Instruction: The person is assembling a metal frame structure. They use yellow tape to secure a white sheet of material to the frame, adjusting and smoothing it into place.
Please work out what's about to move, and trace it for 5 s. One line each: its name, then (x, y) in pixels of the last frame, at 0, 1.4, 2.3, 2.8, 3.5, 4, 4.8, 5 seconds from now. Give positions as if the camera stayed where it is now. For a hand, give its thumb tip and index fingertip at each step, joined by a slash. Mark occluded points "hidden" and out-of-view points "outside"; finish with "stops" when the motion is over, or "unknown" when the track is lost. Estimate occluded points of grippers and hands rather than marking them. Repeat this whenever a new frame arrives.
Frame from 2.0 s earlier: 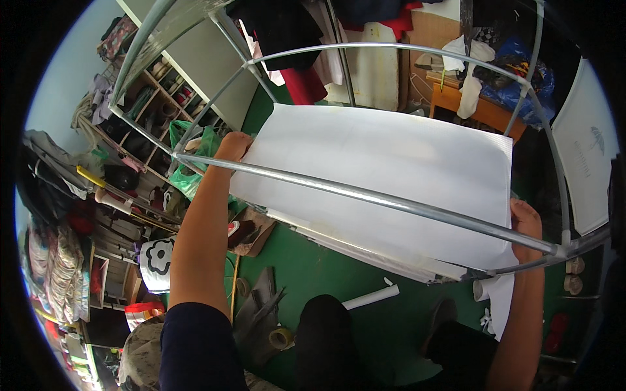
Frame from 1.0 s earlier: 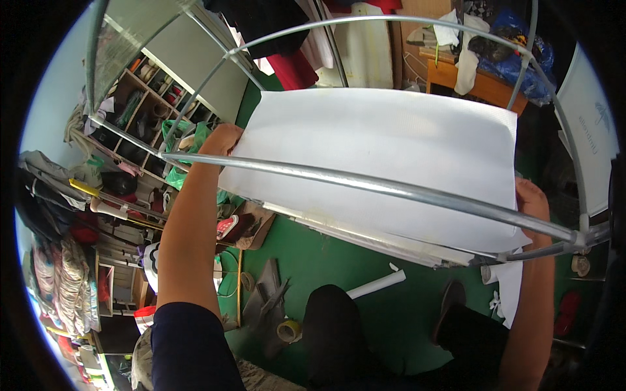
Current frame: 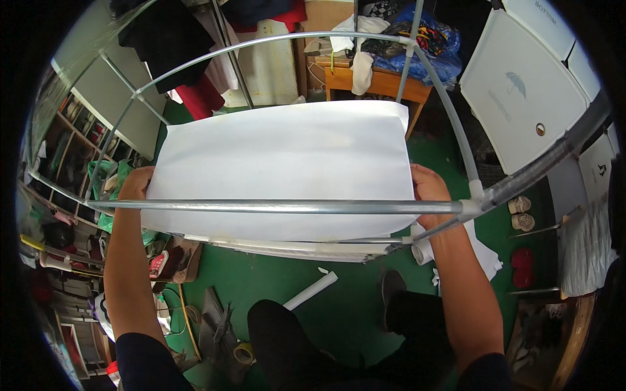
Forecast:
right hand: (405, 166)/(398, 165) (406, 167)/(398, 165) (405, 165)/(386, 165) (392, 164)/(376, 165) (397, 161)/(381, 159) (408, 150)/(395, 151) (415, 159)/(412, 156) (405, 161)/(406, 157)

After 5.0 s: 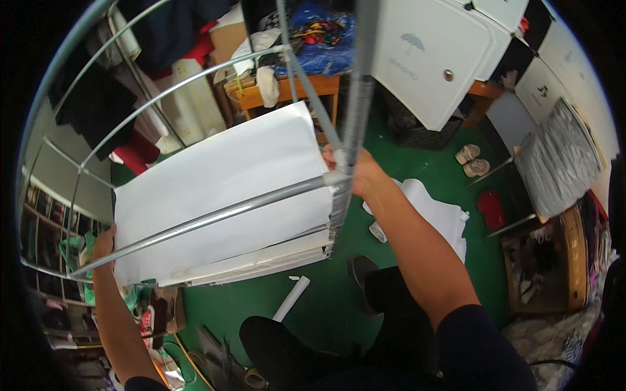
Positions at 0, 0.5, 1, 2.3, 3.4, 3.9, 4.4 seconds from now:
large white sheet: (227, 195) (204, 196) (203, 199) (223, 199) (244, 183) (241, 184) (235, 186)
left hand: (111, 225)/(117, 229) (110, 222)/(110, 229) (101, 228)/(103, 231) (202, 333)/(190, 327) (362, 196)/(341, 196) (311, 176)/(300, 176) (306, 176)/(298, 174)
right hand: (323, 152)/(324, 148) (308, 154)/(315, 149) (308, 154)/(313, 151) (323, 164)/(323, 159) (318, 164)/(317, 162) (313, 165)/(312, 165) (310, 169)/(310, 168)

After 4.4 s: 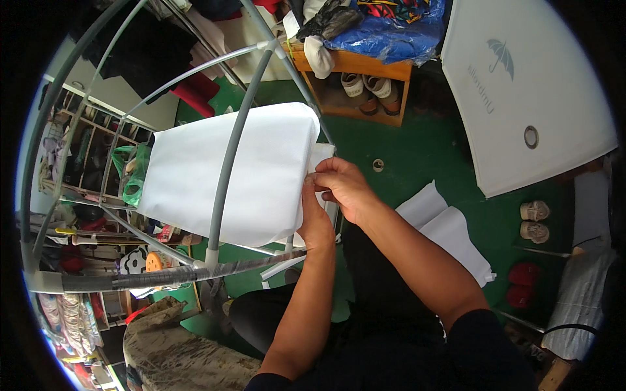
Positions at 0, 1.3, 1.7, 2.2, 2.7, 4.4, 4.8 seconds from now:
large white sheet: (230, 174) (229, 178) (229, 177) (244, 177) (243, 173) (224, 181) (224, 181)
black utility knife: hidden hidden hidden hidden hidden (386, 195) (338, 248)
left hand: (307, 181)/(304, 173) (305, 189)/(308, 188) (311, 182)/(309, 178) (314, 186)/(309, 175) (316, 193)/(311, 177) (320, 222)/(328, 211) (320, 255)/(324, 241)
right hand: (313, 175)/(317, 172) (297, 162)/(302, 165) (300, 164)/(307, 166) (359, 220)/(362, 218) (356, 253)/(352, 251) (386, 207)/(386, 202) (340, 236)/(337, 231)

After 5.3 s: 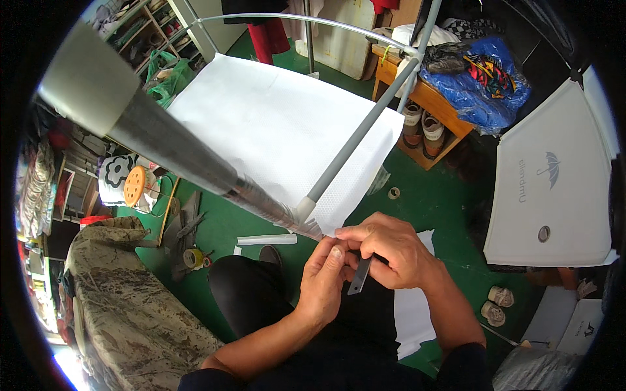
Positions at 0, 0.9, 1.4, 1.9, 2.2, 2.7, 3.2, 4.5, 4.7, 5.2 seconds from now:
large white sheet: (279, 132) (292, 134) (290, 135) (301, 138) (295, 137) (280, 136) (301, 138) (290, 139) stops
black utility knife: (361, 274) (354, 225) (347, 224) (347, 220) (349, 217) (335, 230) (332, 232) (358, 194) (362, 188) (370, 175)
left hand: (339, 247)/(351, 233) (332, 234)/(355, 240) (341, 236)/(359, 240) (341, 236)/(360, 240) (341, 236)/(359, 239) (341, 236)/(360, 242) (342, 236)/(361, 241) (343, 239)/(362, 246) (345, 240)/(363, 246) (349, 242)/(366, 249)
right hand: (371, 254)/(371, 253) (379, 217)/(378, 211) (364, 216)/(365, 212) (371, 216)/(367, 209) (374, 206)/(373, 203) (352, 219)/(354, 217) (349, 221)/(350, 220) (367, 183)/(369, 185) (371, 176)/(374, 177) (381, 165)/(385, 163)

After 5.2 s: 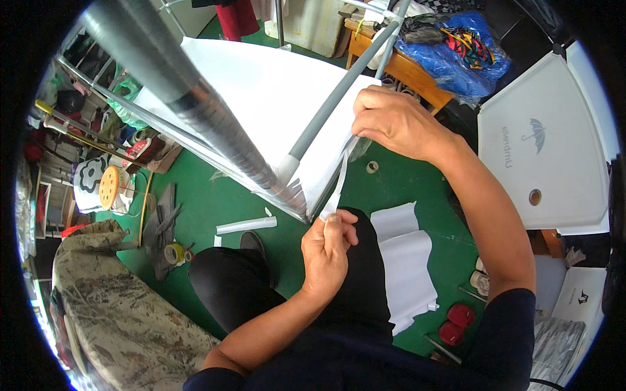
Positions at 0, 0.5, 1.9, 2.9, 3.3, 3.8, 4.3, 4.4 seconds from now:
black utility knife: (351, 143) hidden (374, 104) (387, 186) (389, 204) hidden hidden hidden
narrow white strip: (337, 186) (344, 179) (358, 177) (348, 223) (346, 221) (337, 240) (314, 257) (312, 260)
small piece of clear tape: (360, 149) (362, 147) (368, 153) (367, 189) (367, 205) (369, 218) (355, 239) (353, 241)
left hand: (333, 215)/(352, 222) (337, 218)/(355, 224) (347, 228)/(358, 239) (351, 238)/(357, 244) (340, 245)/(351, 258) (333, 257)/(342, 272) (301, 265)/(307, 283) (297, 270)/(303, 287)

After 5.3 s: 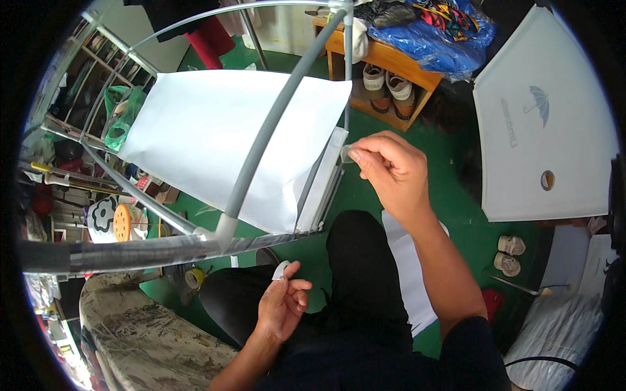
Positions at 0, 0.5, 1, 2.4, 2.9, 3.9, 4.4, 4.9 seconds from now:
narrow white strip: (281, 270) (312, 251) stops
small piece of clear tape: (347, 153) (324, 143) hidden (351, 158) (330, 164) (322, 161) (323, 158) hidden
left hand: (279, 276)/(297, 269) (336, 288)/(340, 282) (355, 293)/(353, 283) (308, 176)/(301, 174) (313, 188)/(305, 182) (297, 200)/(308, 191) (297, 202)/(309, 192) (298, 207)/(307, 194)
right hand: (354, 154)/(356, 150) (333, 142)/(336, 135) (324, 144)/(327, 140) (355, 168)/(358, 154) (335, 173)/(340, 159) (327, 173)/(328, 161) (334, 185)/(324, 169) (352, 155)/(343, 139)

